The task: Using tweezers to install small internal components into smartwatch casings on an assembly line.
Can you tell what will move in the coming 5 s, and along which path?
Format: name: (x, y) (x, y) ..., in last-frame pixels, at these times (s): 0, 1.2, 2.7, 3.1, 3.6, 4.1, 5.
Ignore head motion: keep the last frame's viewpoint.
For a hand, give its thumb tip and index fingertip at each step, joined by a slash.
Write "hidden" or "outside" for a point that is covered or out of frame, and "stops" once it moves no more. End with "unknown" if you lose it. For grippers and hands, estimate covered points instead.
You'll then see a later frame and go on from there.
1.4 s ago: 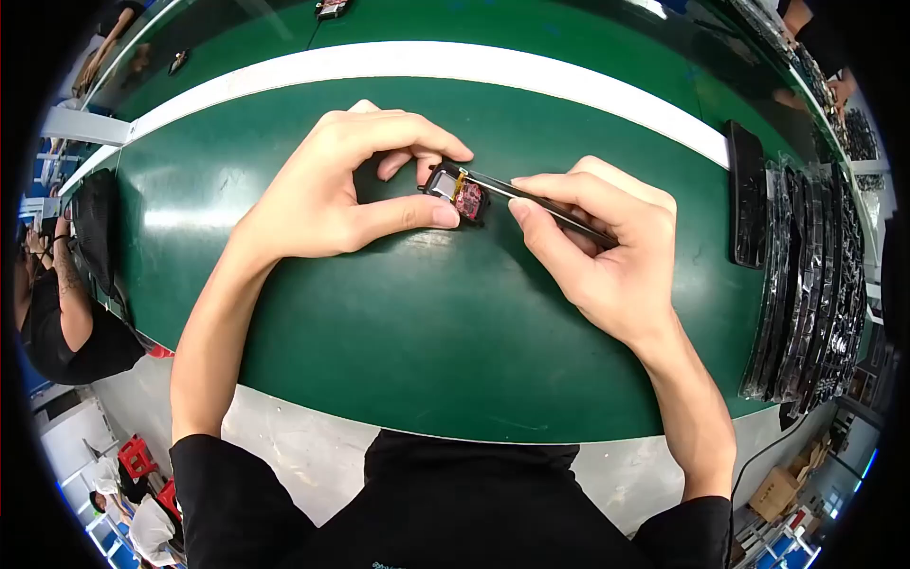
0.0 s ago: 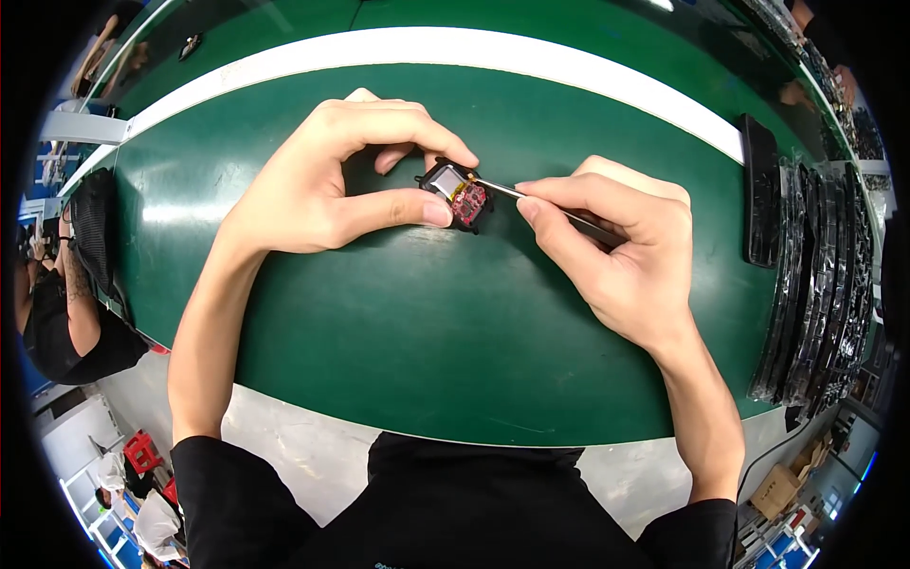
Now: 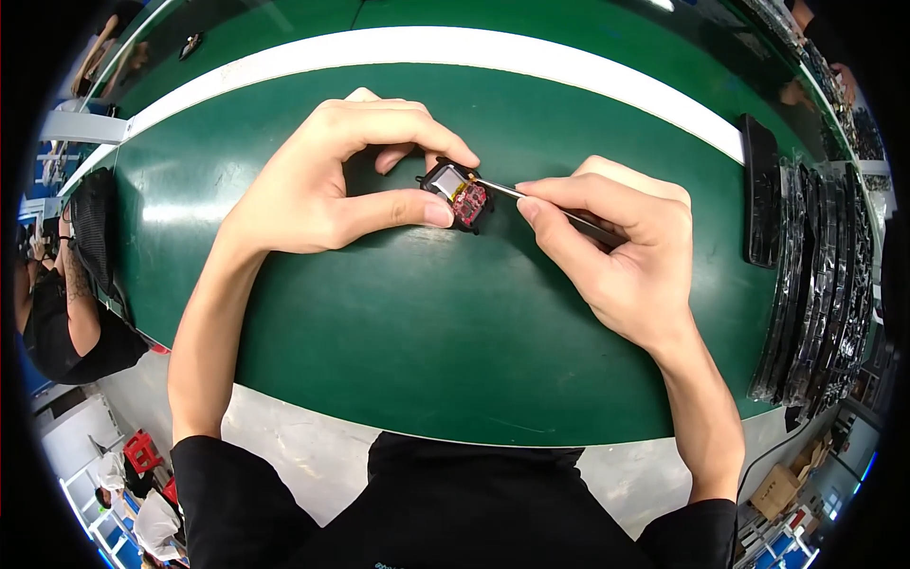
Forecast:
metal tweezers: (546, 208) (549, 216) hidden (869, 316) (747, 284) (599, 170) (593, 230)
open black smartwatch casing: (458, 195) (452, 201) (886, 312) (862, 323) (862, 323) hidden hidden
open black smartwatch casing: (189, 46) (189, 46) (189, 46) outside (631, 214) (542, 240) (528, 222)
left hand: (433, 236)/(462, 168) (439, 242)/(457, 181) (430, 50)/(432, 26) (503, 14)/outside (526, 198)/(587, 129) (493, 249)/(539, 155) (485, 249)/(521, 181)
right hand: (534, 208)/(529, 196) (538, 217)/(536, 208) (885, 310)/(880, 314) (867, 311)/(857, 319) (730, 288)/(727, 266) (599, 187)/(582, 162) (583, 225)/(585, 229)

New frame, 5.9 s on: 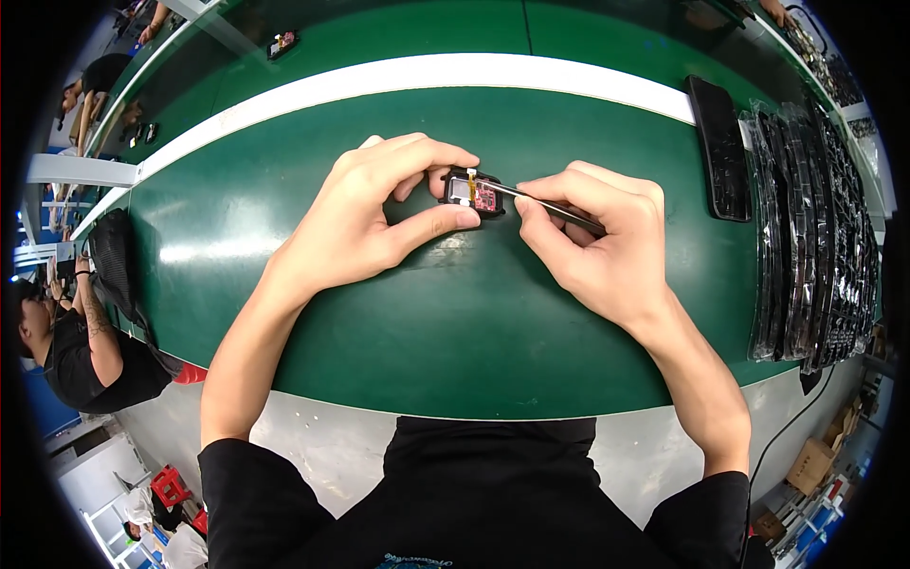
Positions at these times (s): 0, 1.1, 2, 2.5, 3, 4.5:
open black smartwatch casing: (473, 193) (460, 214) stops
left hand: (460, 226)/(474, 171) (437, 245)/(465, 190) (441, 246)/(462, 197) (442, 244)/(463, 198) (443, 244)/(464, 201) (437, 241)/(453, 187)
right hand: (528, 200)/(524, 190) (529, 215)/(523, 202) (530, 220)/(526, 211) (527, 221)/(522, 215) (529, 220)/(527, 216) (531, 212)/(529, 195)

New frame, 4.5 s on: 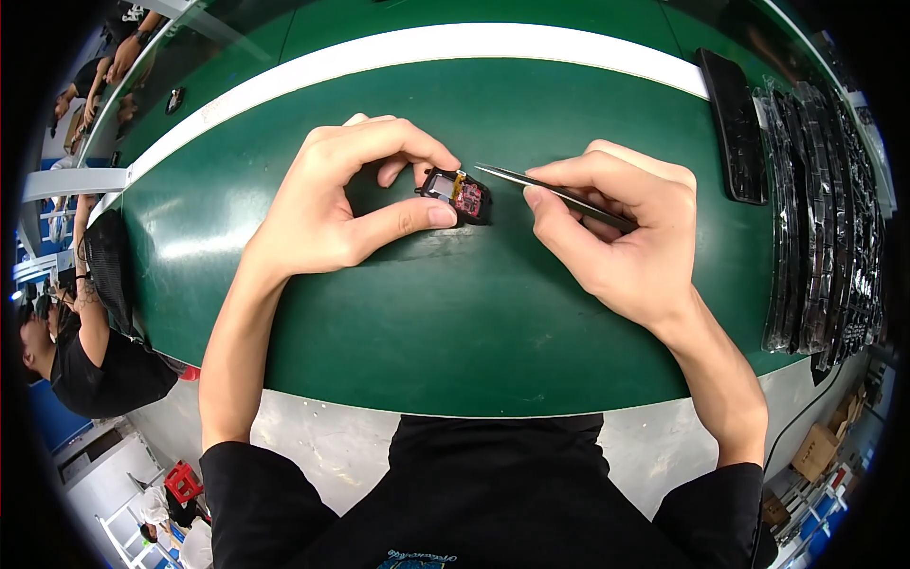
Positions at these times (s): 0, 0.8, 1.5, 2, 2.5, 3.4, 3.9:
metal tweezers: (552, 192) (524, 203) (531, 205) (531, 204) (534, 194) (533, 202) (534, 206)
left hand: (432, 228)/(447, 168) (437, 223)/(442, 172) (450, 221)/(447, 173) (437, 225)/(445, 168) (436, 227)/(447, 168) (428, 236)/(447, 170) (435, 239)/(446, 176)
right hand: (534, 194)/(531, 174) (514, 201)/(512, 199) (517, 198)/(520, 198) (518, 197)/(521, 198) (533, 199)/(525, 179) (525, 206)/(512, 184) (528, 206)/(520, 195)

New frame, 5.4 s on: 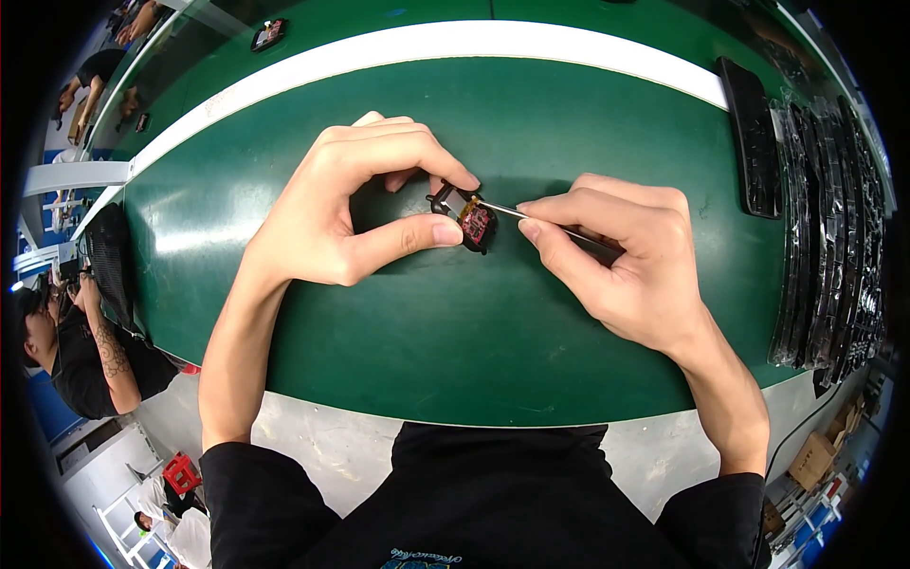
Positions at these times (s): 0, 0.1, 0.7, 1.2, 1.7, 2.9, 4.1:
metal tweezers: (546, 225) (547, 224) (626, 75) (634, 11) (557, 121) (618, 127) (606, 208)
open black smartwatch casing: (465, 216) (466, 216) (376, 165) (298, 164) (239, 167) stops
open black smartwatch casing: hidden hidden outside (648, 5) (545, 112) (519, 116) (519, 116)
open black smartwatch casing: (269, 34) (269, 34) (269, 34) (269, 34) (340, 10) (375, 109) (375, 109)
open black smartwatch casing: (142, 122) (142, 122) (142, 122) (142, 122) (142, 122) (216, 32) (513, 246)
left hand: (438, 247)/(458, 190) (439, 247)/(459, 190) (409, 191)/(381, 146) (293, 104)/(271, 99) (381, 26)/outside (275, 32)/outside (493, 284)/(520, 213)
right hand: (538, 228)/(537, 221) (540, 228)/(538, 221) (626, 91)/(634, 92) (626, 15)/(656, 17) (531, 137)/(564, 98) (590, 124)/(601, 120) (593, 212)/(582, 191)

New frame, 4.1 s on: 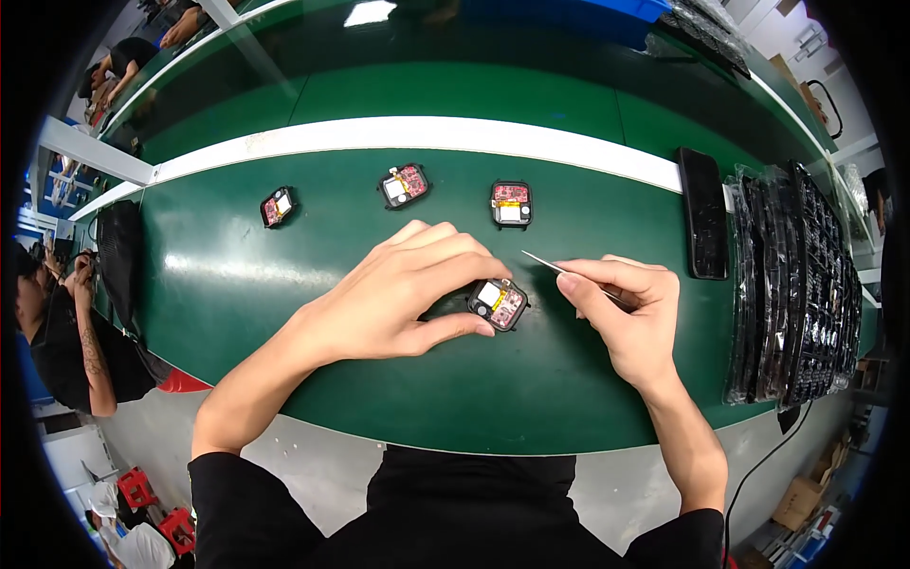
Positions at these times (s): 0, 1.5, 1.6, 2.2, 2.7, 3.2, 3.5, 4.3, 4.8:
metal tweezers: (572, 276) (527, 287) (525, 287) (545, 301) (543, 304) (541, 309) (537, 286) (756, 312) (833, 222)
open black smartwatch casing: (498, 303) (487, 285) (488, 284) (479, 295) (477, 299) (477, 295) (480, 290) (830, 319) hidden
left hand: (480, 333)/(505, 278) (477, 315)/(480, 264) (478, 316)/(482, 265) (463, 329)/(480, 272) (467, 330)/(479, 281) (466, 328)/(479, 275) (459, 334)/(484, 252) (451, 279)/(480, 216) (517, 229)/(518, 166)
right hand: (561, 279)/(554, 263) (538, 299)/(532, 277) (537, 297)/(530, 279) (538, 303)/(532, 289) (535, 305)/(531, 294) (538, 310)/(533, 296) (528, 301)/(533, 277) (745, 314)/(785, 254) (827, 223)/(832, 231)

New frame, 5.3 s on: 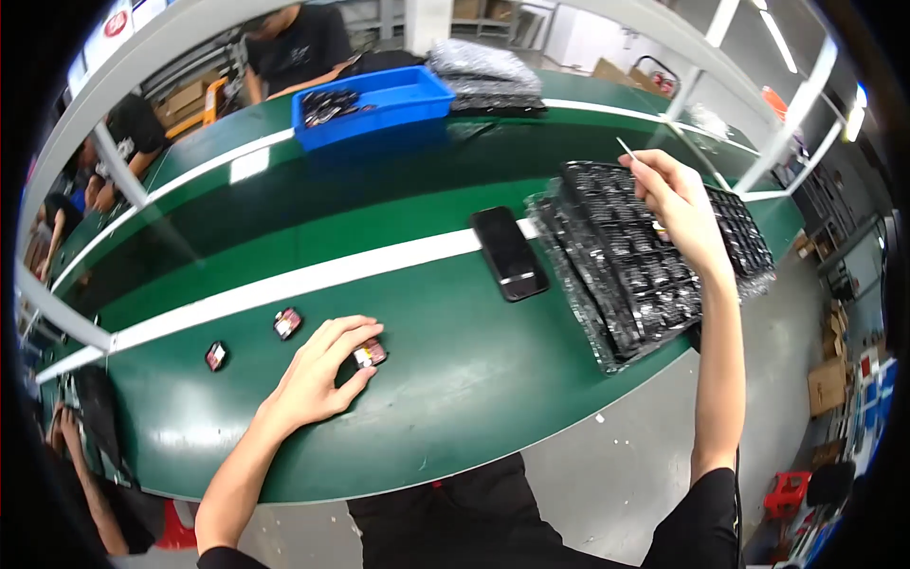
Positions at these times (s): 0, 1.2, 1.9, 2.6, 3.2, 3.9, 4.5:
metal tweezers: (630, 154) (407, 347) (392, 348) (399, 349) (404, 354) stops
open black smartwatch casing: (370, 351) (360, 353) (356, 350) (354, 355) stops
left hand: (368, 370)/(379, 328) (358, 378)/(364, 338) (358, 372)/(359, 338) (350, 377)/(358, 342) (350, 383)/(361, 349) stops
right hand: (633, 167)/(621, 168) (399, 351)/(395, 347) (397, 352)/(383, 338) (395, 353)/(387, 342) (399, 356)/(392, 352) stops

